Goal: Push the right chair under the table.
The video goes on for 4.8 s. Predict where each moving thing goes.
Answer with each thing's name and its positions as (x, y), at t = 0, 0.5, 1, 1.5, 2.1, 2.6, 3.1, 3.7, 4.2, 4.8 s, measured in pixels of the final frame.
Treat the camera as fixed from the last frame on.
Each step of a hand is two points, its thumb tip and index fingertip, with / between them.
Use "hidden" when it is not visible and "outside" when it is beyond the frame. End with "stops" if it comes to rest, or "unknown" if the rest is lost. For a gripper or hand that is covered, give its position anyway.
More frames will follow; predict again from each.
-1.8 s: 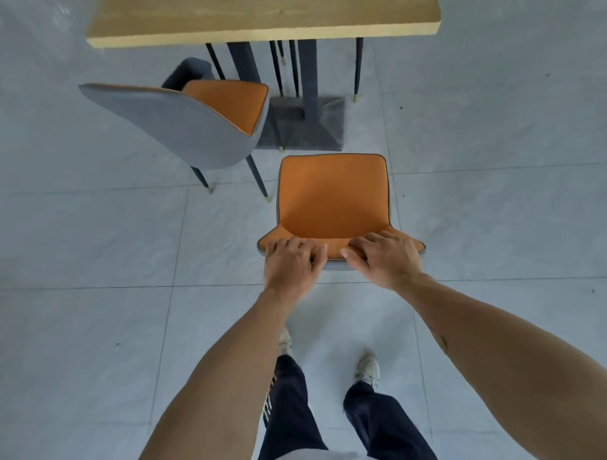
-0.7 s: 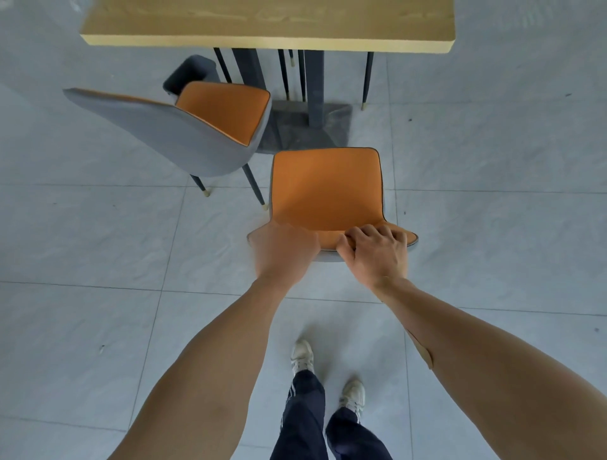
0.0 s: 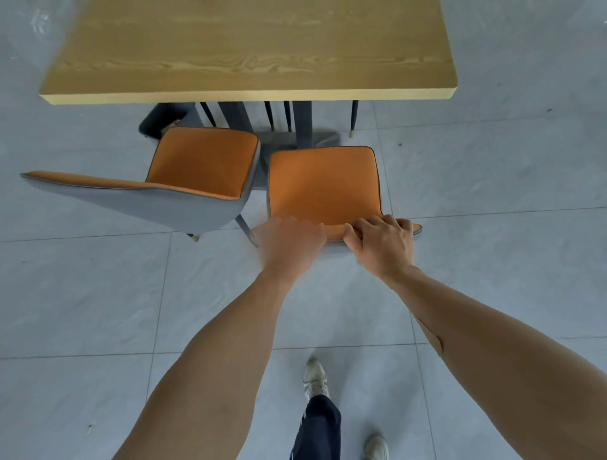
orange and grey chair: (326, 197) (321, 166) (322, 166) (319, 173) (334, 185) (334, 185) (321, 161) (326, 163) (331, 170) (321, 177)
left hand: (316, 223)/(302, 238) (321, 186)/(306, 204) (324, 189)/(307, 204) (321, 207)/(312, 192) (320, 245)/(308, 249) (318, 234)/(306, 238) (319, 200)/(312, 187) (328, 209)/(323, 190) (320, 216)/(327, 188) (291, 220)/(313, 194)
right hand: (351, 224)/(358, 238) (355, 185)/(362, 204) (356, 186)/(361, 206) (350, 209)/(359, 196) (390, 241)/(386, 237) (396, 228)/(396, 234) (346, 197)/(349, 191) (341, 203)/(349, 191) (351, 216)/(351, 193) (333, 220)/(335, 199)

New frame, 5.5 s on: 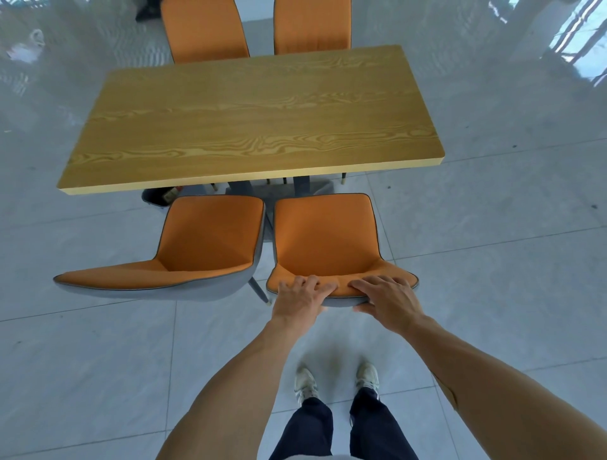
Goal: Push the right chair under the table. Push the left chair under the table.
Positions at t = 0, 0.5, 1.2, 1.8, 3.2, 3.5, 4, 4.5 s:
left hand: (323, 304)/(332, 276) (322, 304)/(320, 277) (233, 319)/(230, 321) (77, 398)/(84, 385) (86, 289)/(97, 270) (91, 289)/(100, 273) (100, 299)/(106, 283) (103, 305)/(109, 290)
right hand: (352, 304)/(350, 280) (352, 304)/(350, 279) (282, 299)/(289, 300) (138, 358)/(157, 357) (116, 292)/(130, 271) (120, 292)/(133, 275) (134, 299)/(143, 285) (140, 302)/(148, 289)

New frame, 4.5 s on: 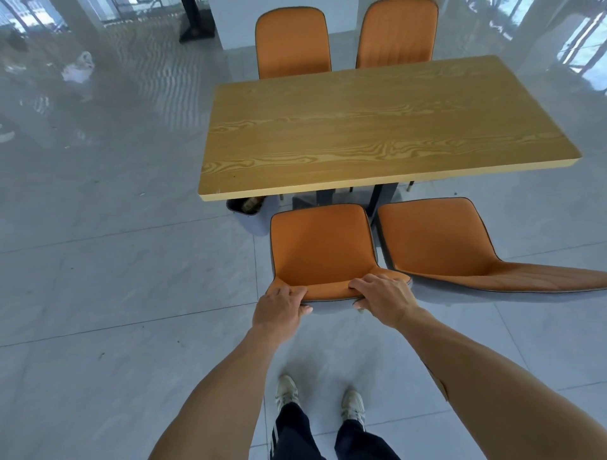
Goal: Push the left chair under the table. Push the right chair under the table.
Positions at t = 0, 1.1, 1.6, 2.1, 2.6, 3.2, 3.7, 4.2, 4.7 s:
orange and grey chair: (324, 256) (325, 260) (312, 100) stops
left hand: (309, 304)/(302, 290) (295, 303)/(286, 295) (144, 334)/(140, 322) outside outside (21, 151)/(28, 152) (70, 82)/(79, 83) (132, 33)/(138, 37) outside/(191, 3)
right hand: (352, 299)/(351, 287) (327, 293)/(329, 293) (183, 313)/(187, 302) (11, 309)/(20, 295) (22, 215)/(27, 212) (51, 134)/(57, 139) (90, 72)/(96, 77) (149, 25)/(154, 31) outside

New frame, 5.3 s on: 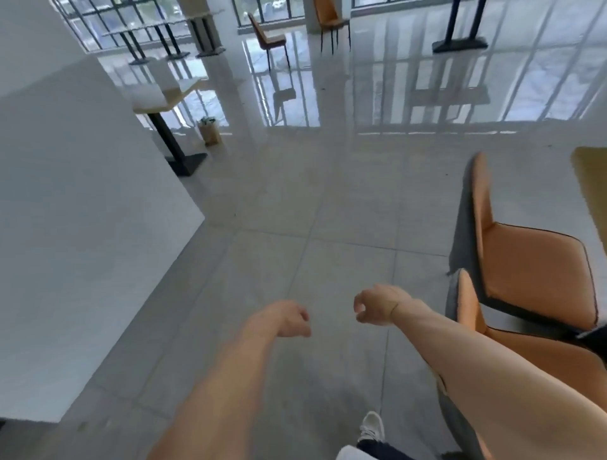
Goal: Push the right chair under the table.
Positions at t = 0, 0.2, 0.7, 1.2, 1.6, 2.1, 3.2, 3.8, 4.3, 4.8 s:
orange and grey chair: (531, 356) (531, 356) (531, 356) (509, 356) (519, 366) (523, 361) (522, 354) (522, 357) (522, 361) (531, 358)
left hand: (309, 332)/(306, 321) (344, 280)/(344, 271) (406, 249)/(414, 248) (453, 294)/(460, 301) (461, 313)/(479, 313) (460, 314)/(483, 322) (461, 296)/(485, 305) (464, 291)/(477, 300) (464, 294)/(478, 300) (472, 299)/(482, 300)
right hand: (359, 313)/(356, 311) (387, 270)/(386, 271) (464, 262)/(464, 266) (475, 368)/(479, 371) (459, 353)/(479, 370) (458, 336)/(484, 358) (454, 317)/(482, 336) (454, 325)/(486, 340) (458, 325)/(486, 335) (474, 331)/(495, 336)

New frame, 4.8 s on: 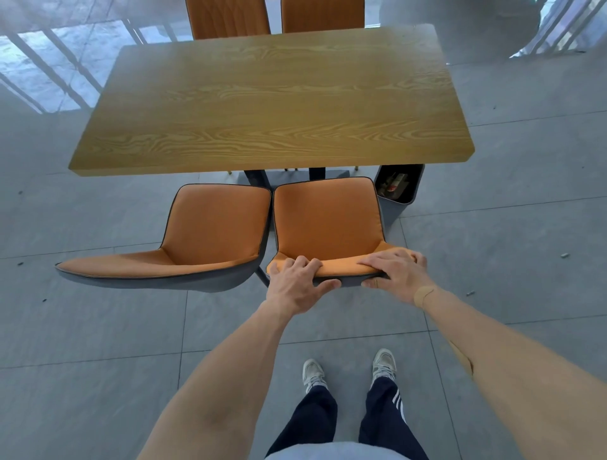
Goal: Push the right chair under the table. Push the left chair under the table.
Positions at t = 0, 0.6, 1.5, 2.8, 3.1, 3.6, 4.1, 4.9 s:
left hand: (337, 279)/(319, 268) (330, 288)/(317, 275) (336, 284)/(322, 270) (166, 303)/(163, 296) (73, 309)/(77, 302) (80, 270)/(90, 261) (85, 276)/(109, 259) (99, 283)/(117, 270)
right hand: (363, 276)/(357, 258) (357, 286)/(357, 272) (363, 283)/(361, 267) (220, 285)/(234, 281) (131, 288)/(151, 280) (115, 267)/(134, 259) (98, 275)/(132, 262) (113, 284)/(149, 271)

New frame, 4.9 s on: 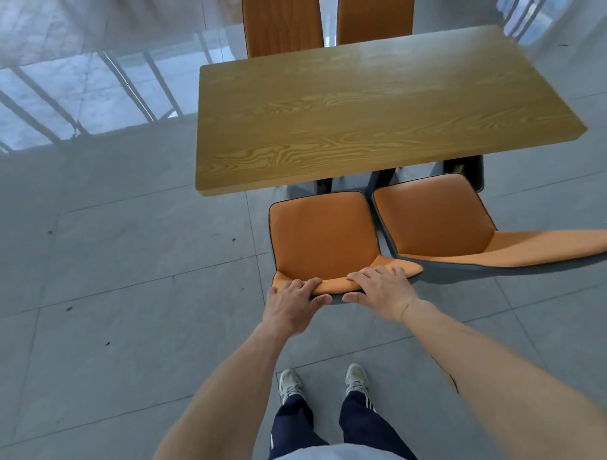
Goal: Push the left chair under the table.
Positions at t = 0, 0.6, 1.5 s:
left hand: (328, 293)/(319, 280) (340, 297)/(330, 288) (342, 300)/(326, 286)
right hand: (344, 291)/(350, 277) (356, 296)/(360, 281) (361, 296)/(362, 279)

